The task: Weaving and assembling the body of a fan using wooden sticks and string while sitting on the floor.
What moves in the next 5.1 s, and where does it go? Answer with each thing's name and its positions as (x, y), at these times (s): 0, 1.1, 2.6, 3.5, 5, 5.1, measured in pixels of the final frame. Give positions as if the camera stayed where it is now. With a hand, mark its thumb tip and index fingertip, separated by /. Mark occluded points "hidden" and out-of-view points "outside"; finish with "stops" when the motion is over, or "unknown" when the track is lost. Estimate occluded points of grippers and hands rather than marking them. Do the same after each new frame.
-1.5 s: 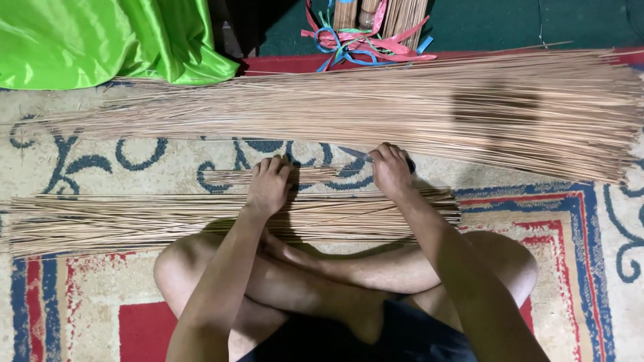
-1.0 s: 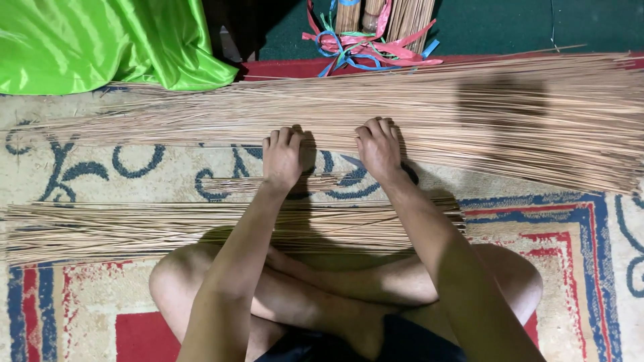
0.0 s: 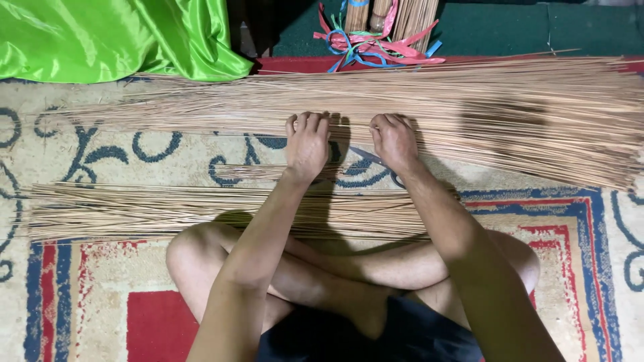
long thin wooden sticks: hidden (364, 180) (298, 188) (277, 173) (273, 178) (273, 178)
left hand: (329, 133)/(327, 123) (334, 182)/(336, 182) (330, 194)/(331, 194) (329, 174)/(327, 174) (329, 183)/(331, 186) (328, 182)/(332, 185)
right hand: (372, 131)/(373, 128) (392, 182)/(392, 179) (439, 197)/(434, 190) (456, 169)/(458, 164) (460, 175)/(483, 168) (461, 175)/(484, 169)

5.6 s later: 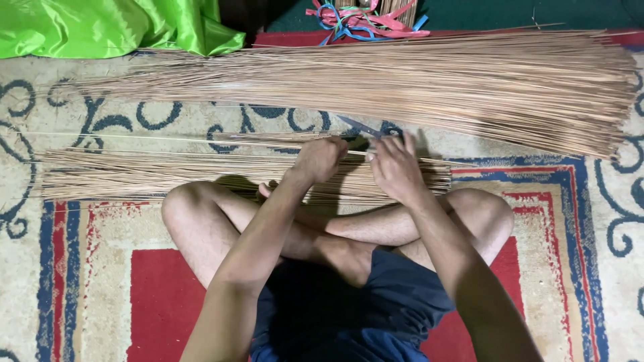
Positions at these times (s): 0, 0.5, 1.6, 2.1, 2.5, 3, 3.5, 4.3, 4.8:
long thin wooden sticks: (282, 145) (299, 150) (360, 165) (415, 165) (441, 174) (464, 201) (460, 196) (449, 202) (436, 202)
left hand: (336, 156)/(337, 158) (319, 161)/(319, 165) (343, 167)/(342, 171) (320, 162)/(323, 163) (330, 160)/(331, 165) (333, 170)/(336, 169) (325, 149)/(321, 134) (311, 152)/(318, 144) (317, 151)/(323, 145)
right hand: (374, 155)/(373, 141) (396, 167)/(396, 168) (377, 172)/(375, 172) (410, 169)/(403, 168) (403, 172)/(395, 171) (359, 171)/(354, 175) (359, 160)/(353, 167) (400, 155)/(400, 143) (402, 151)/(408, 140)

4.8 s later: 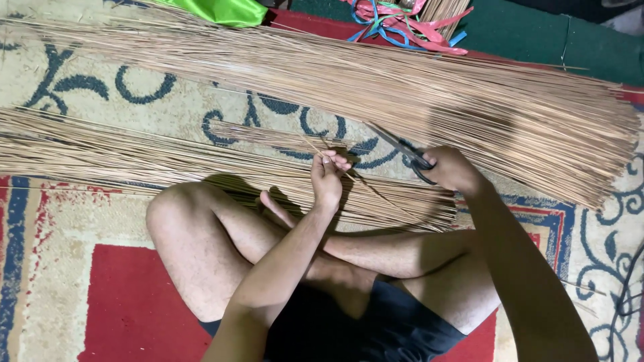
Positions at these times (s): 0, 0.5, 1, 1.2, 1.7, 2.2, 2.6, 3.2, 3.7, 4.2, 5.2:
black scissors: (404, 150) (367, 149) (353, 146) (352, 146) (352, 144) (352, 144) (351, 146) (341, 147) (395, 138) stops
long thin wooden sticks: (443, 235) (422, 230) (407, 223) (406, 222) (409, 223) (410, 224) (409, 227) (417, 230) (424, 234) (449, 240) (461, 202)
left hand: (324, 157)/(332, 151) (332, 159)/(340, 154) (337, 159)/(347, 155) (340, 159)/(350, 155) (345, 161)/(354, 157) (344, 160)/(355, 156) (342, 161)/(353, 158) (337, 161)/(347, 157) (334, 162)/(342, 159) (314, 150)/(322, 146) (342, 177)/(348, 170)
right hand: (417, 177)/(423, 164) (388, 165)/(394, 155) (379, 147)/(388, 151) (376, 146)/(384, 146) (374, 144)/(385, 145) (372, 147)/(381, 142) (372, 147)/(379, 140) (368, 146)/(368, 144) (411, 155)/(417, 150) (385, 170)/(387, 170) (391, 193)/(387, 190)

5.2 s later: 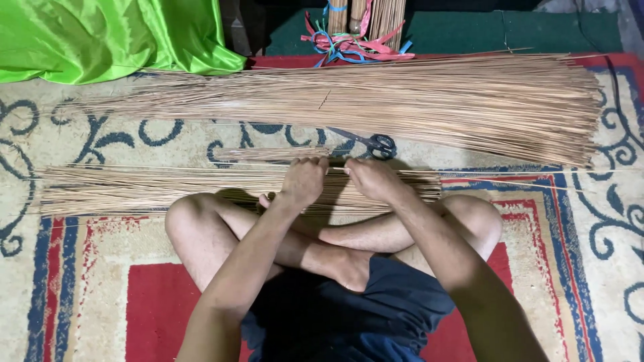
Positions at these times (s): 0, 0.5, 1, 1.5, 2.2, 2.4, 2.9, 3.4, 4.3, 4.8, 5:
long thin wooden sticks: (423, 172) (359, 172) (291, 169) (262, 170) (259, 170) hidden hidden hidden hidden hidden hidden
short stick offcut: (324, 100) (324, 100) (324, 100) (324, 100) (324, 100) (324, 100) (324, 100) (312, 94) hidden hidden hidden
left hand: (315, 174)/(321, 168) (294, 175)/(300, 169) (270, 172)/(270, 170) (288, 178)/(290, 175) (284, 176)/(284, 176) (286, 175)/(283, 173) (272, 158)/(274, 151) (272, 152)/(274, 148) (221, 151)/(200, 145) (234, 134)/(236, 130) (241, 125)/(241, 127)
right hand: (353, 174)/(352, 174) (368, 177)/(367, 176) (383, 175)/(383, 176) (359, 179)/(356, 176) (352, 174)/(353, 176) (351, 179)/(351, 173) (331, 116)/(331, 111) (309, 102)/(310, 104) (337, 156)/(335, 147) (307, 143)/(304, 134) (302, 140)/(299, 131)

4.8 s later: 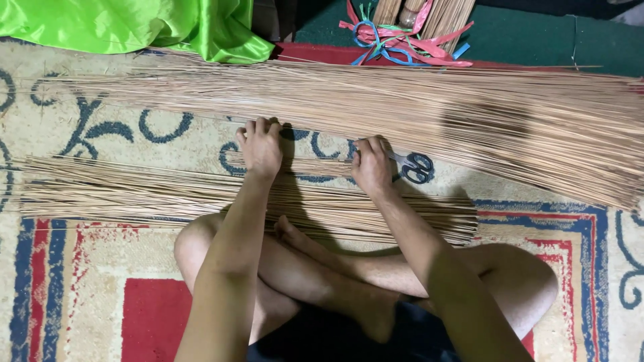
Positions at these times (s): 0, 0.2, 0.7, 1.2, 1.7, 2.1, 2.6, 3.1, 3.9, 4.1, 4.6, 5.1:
long thin wooden sticks: hidden hidden (323, 128) (336, 157) (362, 178) (363, 183) (329, 178) (306, 180) (291, 174) (288, 172) (296, 180) (294, 179)
left hand: (276, 137)/(279, 132) (285, 128)/(284, 130) (287, 134)/(290, 132) (282, 155)/(279, 152) (337, 180)/(339, 178) (341, 183)/(339, 183) (304, 176)/(303, 173) (356, 187)/(356, 187) (351, 183)/(352, 183) (348, 183)/(350, 184) (335, 193)/(348, 182) (335, 192)/(345, 181)
right hand: (357, 155)/(355, 145) (350, 151)/(349, 140) (347, 147)/(346, 132) (383, 169)/(382, 166) (389, 182)/(385, 179) (396, 189)/(393, 186) (427, 194)/(425, 192) (405, 196)/(399, 192) (474, 199)/(469, 195) (473, 188)/(472, 188) (483, 203)/(483, 193) (482, 204)/(482, 194)

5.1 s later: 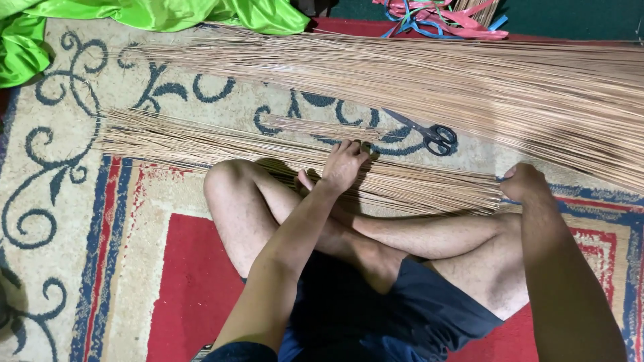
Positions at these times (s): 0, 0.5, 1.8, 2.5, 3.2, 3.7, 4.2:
long thin wooden sticks: (317, 151) hidden (323, 145) (329, 127) (321, 122) (344, 137) (354, 144)
left hand: (353, 165)/(364, 155) (357, 159)/(362, 159) (364, 146)/(368, 146) (375, 135)/(374, 138) (373, 136)/(371, 138) (391, 167)/(396, 168) (359, 154)/(364, 155)
right hand: (507, 191)/(509, 182) (499, 192)/(502, 185) (539, 151)/(542, 144) (555, 152)/(564, 147) (550, 157)/(559, 152) (422, 179)/(421, 176) (464, 185)/(463, 189)

